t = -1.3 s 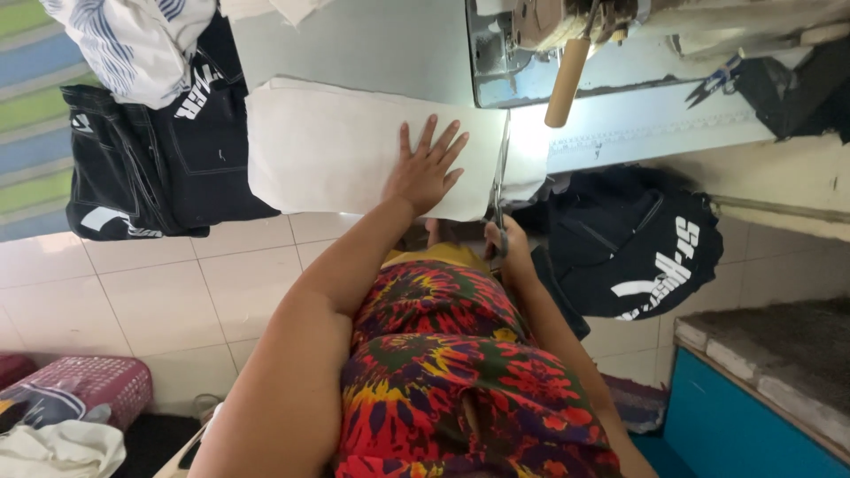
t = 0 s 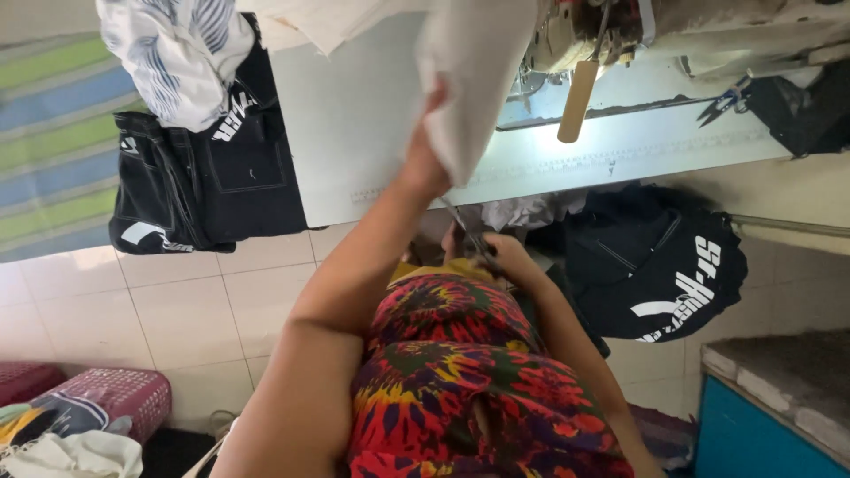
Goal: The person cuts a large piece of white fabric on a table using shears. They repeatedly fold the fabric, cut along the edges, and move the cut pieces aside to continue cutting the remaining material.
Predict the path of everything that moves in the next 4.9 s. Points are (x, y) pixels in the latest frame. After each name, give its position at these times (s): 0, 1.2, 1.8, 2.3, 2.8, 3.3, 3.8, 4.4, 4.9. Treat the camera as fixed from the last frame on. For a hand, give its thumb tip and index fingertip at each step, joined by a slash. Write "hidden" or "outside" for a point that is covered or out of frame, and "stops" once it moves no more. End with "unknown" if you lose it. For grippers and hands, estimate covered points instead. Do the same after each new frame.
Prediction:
white folded fabric: (473, 73) (399, 135) (398, 133) (397, 131) (390, 120) (382, 117) (387, 115) (393, 119) (393, 121)
large metal shears: (469, 235) (482, 199) (493, 210) (518, 251) (501, 228) (491, 230) (507, 233) (499, 217) (497, 225)
left hand: (438, 86)/(476, 86) (369, 152)/(360, 121) (412, 157)/(430, 139) (444, 169)/(484, 166) (411, 149)/(411, 117) (401, 150)/(404, 116) (408, 146)/(410, 112) (453, 168)/(486, 165) (458, 155)/(463, 123)
right hand: (468, 263)/(485, 258) (470, 239)/(479, 248) (476, 244)/(495, 254) (509, 289)/(515, 293) (492, 261)/(501, 269) (482, 264)/(496, 277) (500, 268)/(508, 279) (485, 252)/(497, 263) (484, 267)/(498, 273)

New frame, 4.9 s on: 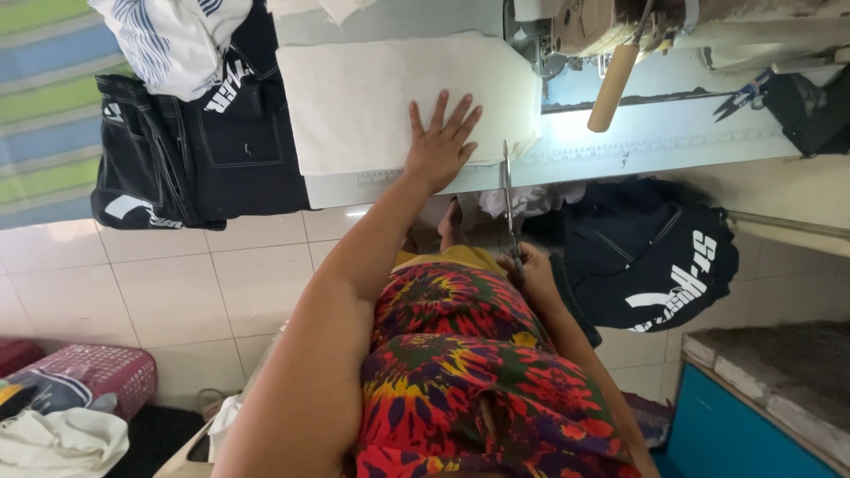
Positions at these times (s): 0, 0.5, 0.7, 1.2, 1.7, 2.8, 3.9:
white folded fabric: (408, 104) (405, 113) (407, 120) (410, 134) (412, 142) (412, 146) (393, 145)
large metal shears: (510, 216) (507, 216) (507, 213) (505, 207) (505, 197) (504, 188) (526, 225)
left hand: (475, 142)/(481, 109) (482, 158)/(480, 118) (481, 165)/(481, 125) (479, 160)/(483, 125) (476, 172)/(482, 135) (491, 147)/(490, 111) (482, 170)/(487, 128)
right hand: (494, 259)/(508, 265) (490, 254)/(505, 261) (489, 246)/(498, 257) (489, 242)/(495, 253) (486, 230)/(494, 240) (485, 225)/(498, 235) (512, 227)/(511, 236)

